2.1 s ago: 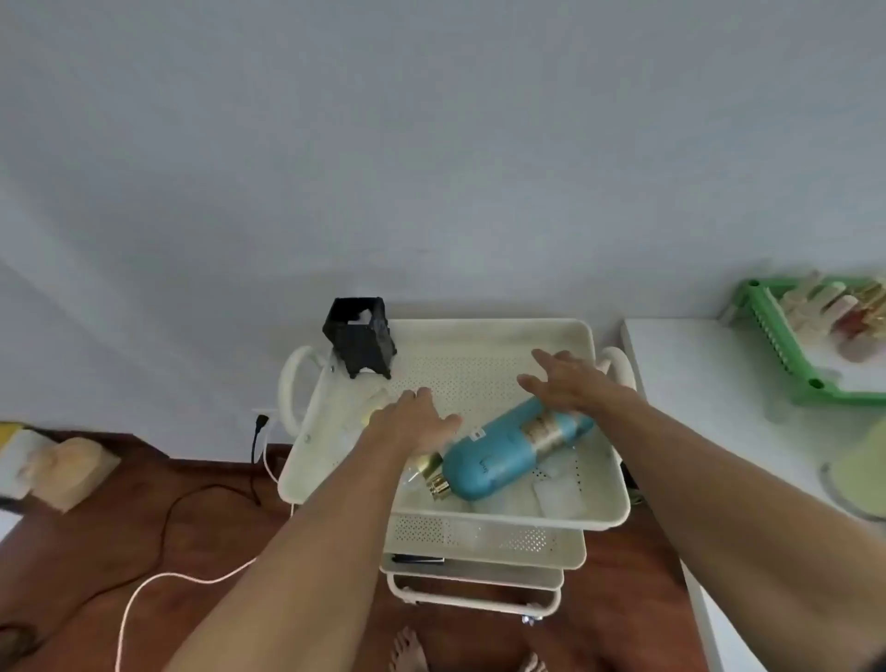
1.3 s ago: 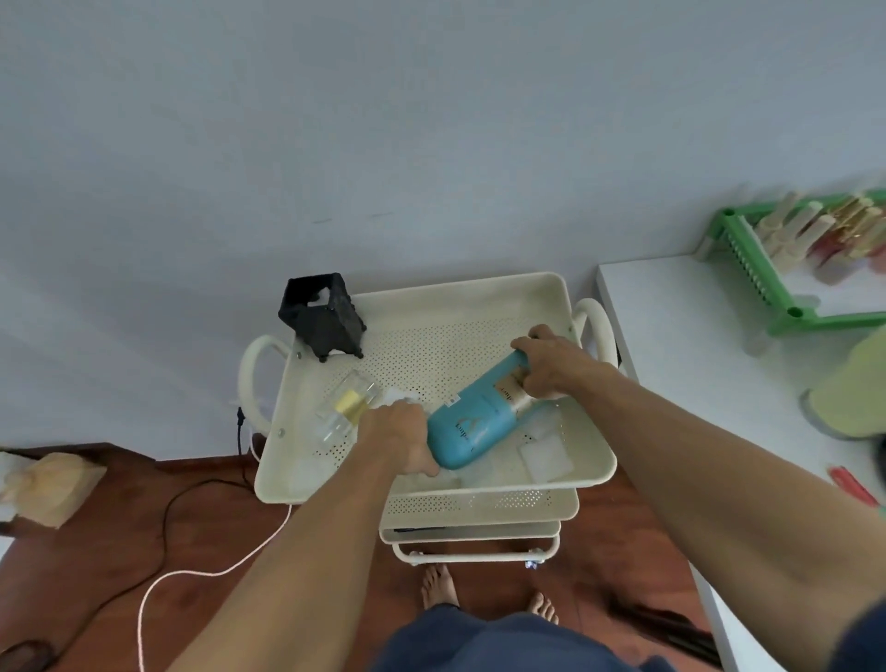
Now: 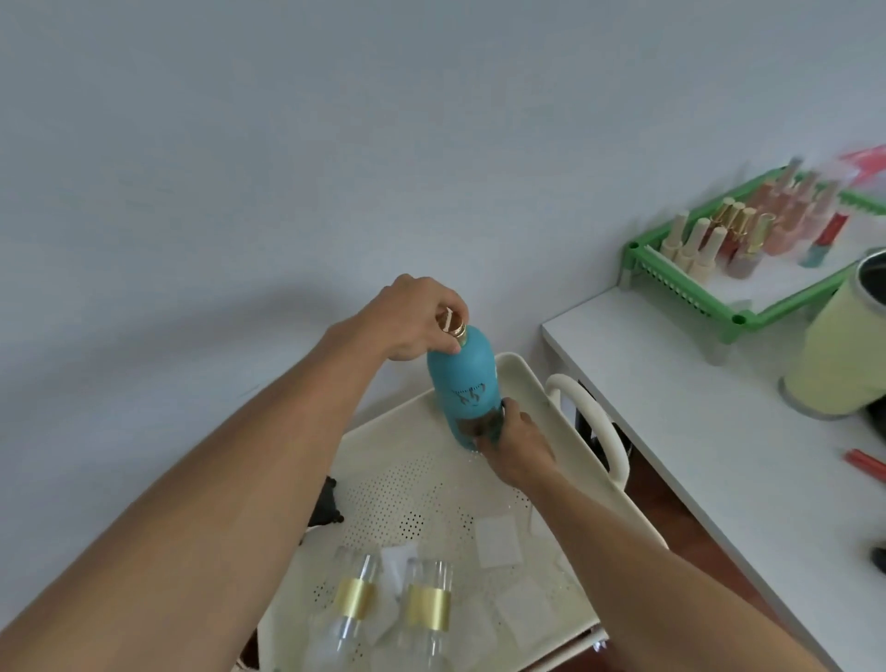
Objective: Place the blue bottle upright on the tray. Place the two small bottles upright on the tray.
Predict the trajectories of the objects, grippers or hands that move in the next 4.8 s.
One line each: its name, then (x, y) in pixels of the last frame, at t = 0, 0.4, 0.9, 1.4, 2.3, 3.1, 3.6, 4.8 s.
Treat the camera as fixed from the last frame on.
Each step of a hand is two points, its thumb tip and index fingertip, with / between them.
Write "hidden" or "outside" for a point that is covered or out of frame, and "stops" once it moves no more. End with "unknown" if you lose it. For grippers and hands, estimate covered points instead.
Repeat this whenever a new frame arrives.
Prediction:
small clear bottle with gold band: (428, 610) (428, 610) (428, 610) (425, 610) (403, 498) (421, 450) stops
small clear bottle with gold band: (353, 601) (353, 601) (353, 601) (353, 601) (353, 601) (353, 601) (343, 584) (350, 530)
left hand: (460, 348)/(468, 325) (452, 347)/(460, 302) (431, 532)/(404, 478) outside/(393, 644) (394, 505)/(375, 468) (418, 458)/(421, 407) (352, 587)/(325, 531) (324, 551)/(310, 510)
right hand: (475, 434)/(495, 406) (484, 435)/(500, 404) (452, 494)/(470, 461) (419, 564)/(435, 569) (436, 508)/(436, 479) (438, 490)/(445, 453) (398, 518)/(408, 507) (381, 506)/(382, 481)

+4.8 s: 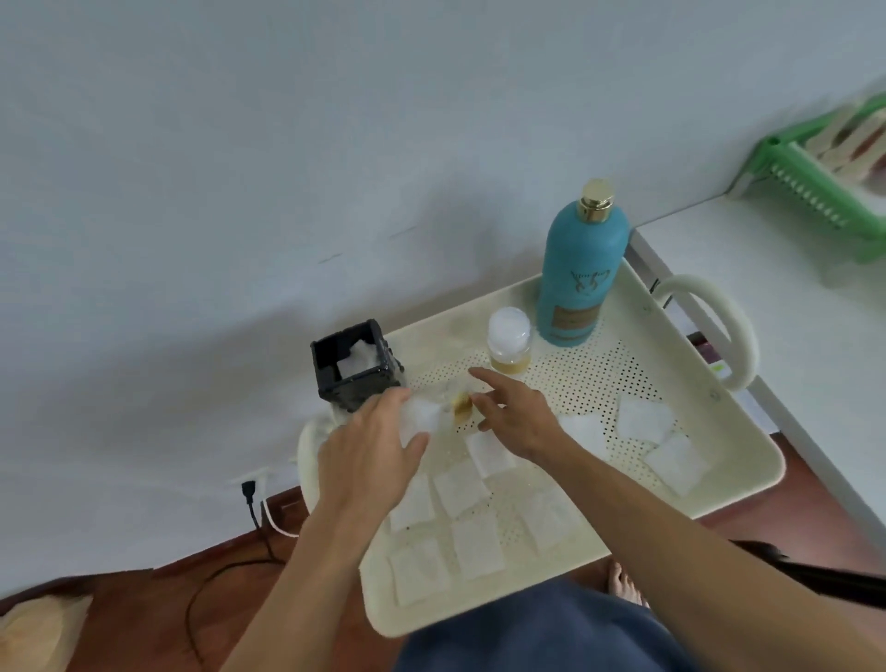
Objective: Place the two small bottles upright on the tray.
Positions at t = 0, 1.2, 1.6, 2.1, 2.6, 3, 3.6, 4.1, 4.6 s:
blue bottle with gold cap: (581, 269) (581, 269) (581, 269) (580, 262) (599, 256) (611, 251) stops
small clear bottle with gold band: (509, 341) (509, 341) (509, 341) (510, 339) (533, 311) (547, 300) stops
small clear bottle with gold band: (440, 412) (467, 359) (449, 358) stops
left hand: (426, 426)/(409, 387) (495, 364)/(487, 315) (513, 397)/(487, 366) (533, 372)/(501, 342) (536, 339)/(518, 314) (538, 315)/(530, 304) (533, 335)/(513, 324) (474, 404)/(477, 398) (431, 376)/(437, 375)
right hand: (473, 392)/(468, 370) (504, 386)/(501, 380) (581, 358)/(587, 344) (554, 320)/(597, 276) (574, 313)/(614, 279) (587, 310)/(614, 297) (598, 314)/(618, 300) (530, 357)/(548, 346) (472, 363)/(472, 367)

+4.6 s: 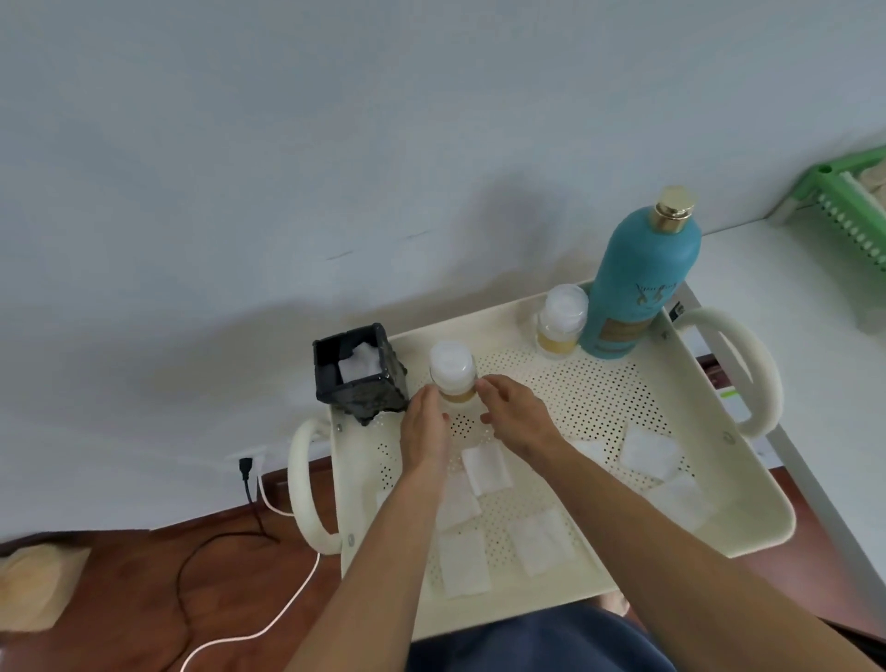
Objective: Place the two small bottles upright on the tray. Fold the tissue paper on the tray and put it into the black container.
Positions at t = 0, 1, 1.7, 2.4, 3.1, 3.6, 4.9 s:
small clear bottle with gold band: (454, 373) (517, 328) stops
white tissue square: (385, 500) (385, 500) hidden hidden (402, 467) (329, 391) (342, 353)
white tissue square: (458, 502) (458, 502) (458, 502) (458, 502) (442, 459) (364, 352) hidden
left hand: (433, 385)/(439, 384) (497, 337)/(501, 340) (447, 398)/(448, 392) (389, 518)/(393, 484) (383, 475)/(384, 464) (308, 392)/(314, 395) (326, 338)/(324, 338)
right hand: (476, 377)/(476, 379) (534, 344)/(524, 359) (525, 378)/(528, 379) (449, 481)/(448, 453) (453, 435)/(454, 431) (380, 330)/(375, 329) (369, 369)/(367, 314)

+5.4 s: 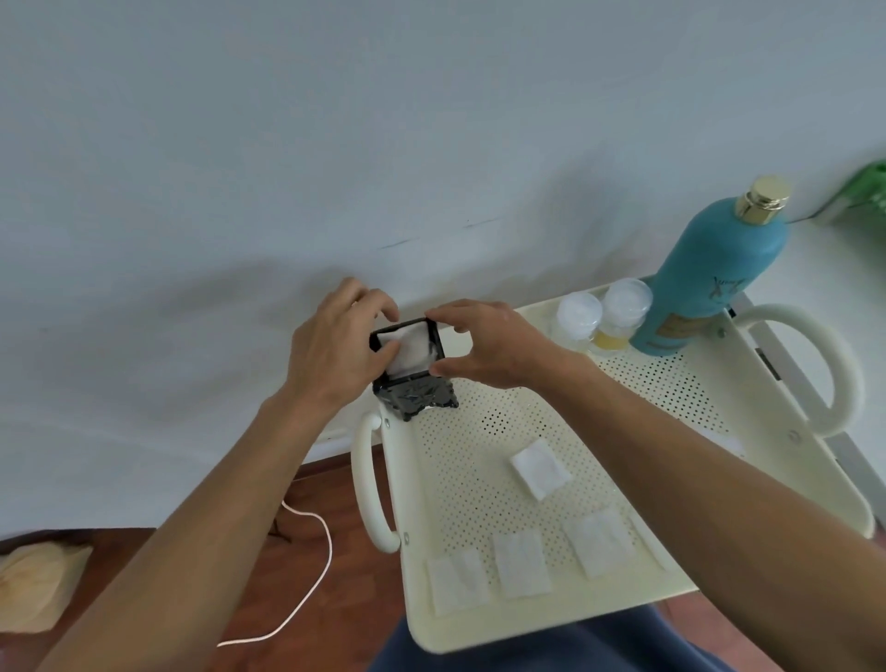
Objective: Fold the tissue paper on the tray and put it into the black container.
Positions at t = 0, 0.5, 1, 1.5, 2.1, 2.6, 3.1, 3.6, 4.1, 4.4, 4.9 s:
white tissue square: (458, 579) (458, 579) (458, 579) (458, 579) (472, 534) (415, 421) (374, 418) (368, 397) (406, 341) (411, 341) (416, 348)
white tissue square: (522, 563) (522, 563) (522, 563) (522, 563) (518, 532) (465, 373) (410, 354) (409, 353) hidden hidden hidden
left hand: (395, 342)/(393, 321) (384, 352)/(419, 337) (402, 403)/(419, 381) (454, 546)/(454, 525) (443, 521)/(457, 508) (407, 408)/(409, 407) (359, 398)/(358, 406) (352, 379)/(354, 380) (398, 325)/(393, 329) (394, 333)/(373, 308) (419, 345)/(421, 345)
right hand: (428, 366)/(425, 310) (431, 365)/(428, 309) (465, 387)/(464, 331) (518, 525)/(508, 476) (523, 500)/(521, 505) (472, 344)/(471, 349) (419, 325)/(412, 331) (423, 316)/(423, 308) (435, 373)/(428, 306) stops

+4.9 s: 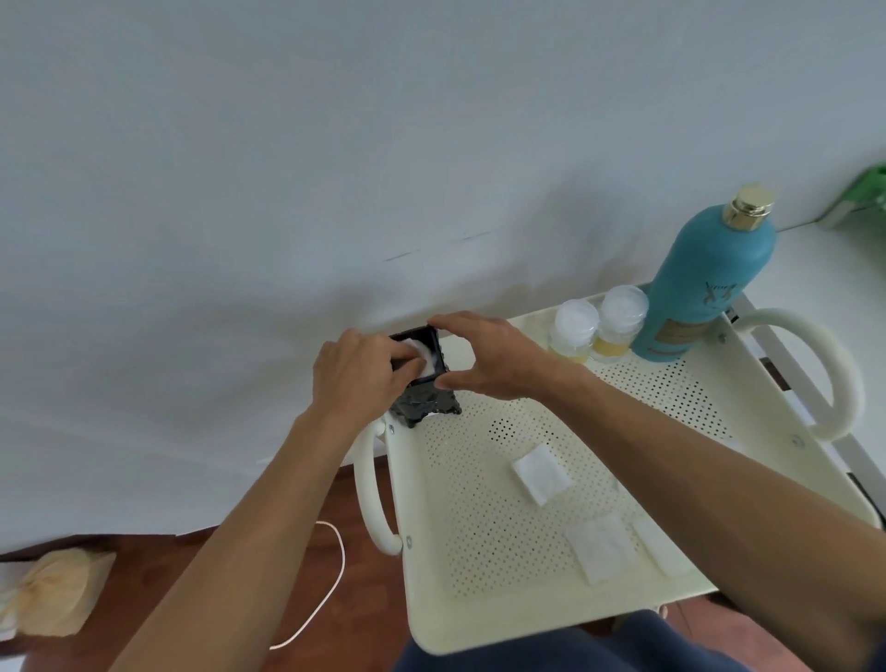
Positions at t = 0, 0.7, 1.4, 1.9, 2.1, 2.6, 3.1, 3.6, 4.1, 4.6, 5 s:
white tissue square: (541, 474) (541, 474) (541, 474) (546, 478) (533, 453) (450, 381) (396, 368) (394, 366) hidden hidden hidden
white tissue square: (601, 547) (601, 547) (601, 547) (590, 544) (556, 527) (496, 496) (452, 486) (446, 473) (398, 358) (412, 354) (420, 355)
left hand: (418, 353)/(421, 353) (436, 416)/(426, 409) (588, 526)/(549, 533) (579, 532)/(565, 527) (543, 522)/(537, 518) (477, 475)/(466, 469) (433, 465)/(423, 458) (428, 452)/(419, 445) (372, 348)/(389, 334) (402, 345)/(407, 338) (404, 349)/(421, 344)
right hand: (433, 378)/(429, 313) (477, 396)/(474, 325) (540, 464)/(544, 434) (547, 455)/(550, 450) (536, 430)/(536, 427) (458, 347)/(460, 341) (411, 336)/(394, 340) (410, 347)/(423, 365) (435, 370)/(427, 323) stops

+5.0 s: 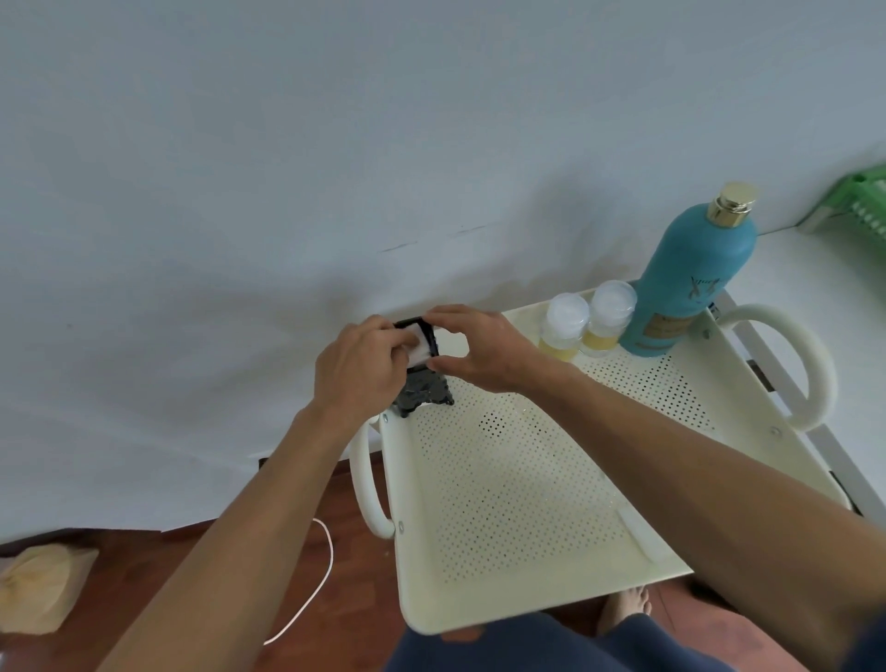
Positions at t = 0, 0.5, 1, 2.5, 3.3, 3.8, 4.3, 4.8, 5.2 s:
white tissue square: (633, 458) (633, 458) (633, 458) (469, 341) (391, 348) hidden hidden hidden hidden
white tissue square: (645, 533) (645, 533) (645, 533) (476, 429) (379, 397) (392, 333) (403, 343) (407, 343) (412, 348)
left hand: (399, 337)/(417, 333) (416, 372)/(425, 359) (592, 492)/(581, 473) (452, 422)/(458, 417) (370, 385)/(357, 373) (370, 319)/(358, 314) (410, 342)/(399, 321) (409, 336)/(399, 321) (515, 401)/(500, 386)
right hand: (428, 360)/(424, 311) (469, 351)/(463, 320) (585, 410)/(581, 390) (471, 314)/(466, 313) (407, 320)/(401, 319) (429, 364)/(420, 310) (428, 365)/(421, 308) (440, 357)/(436, 305) (566, 358)/(561, 334)

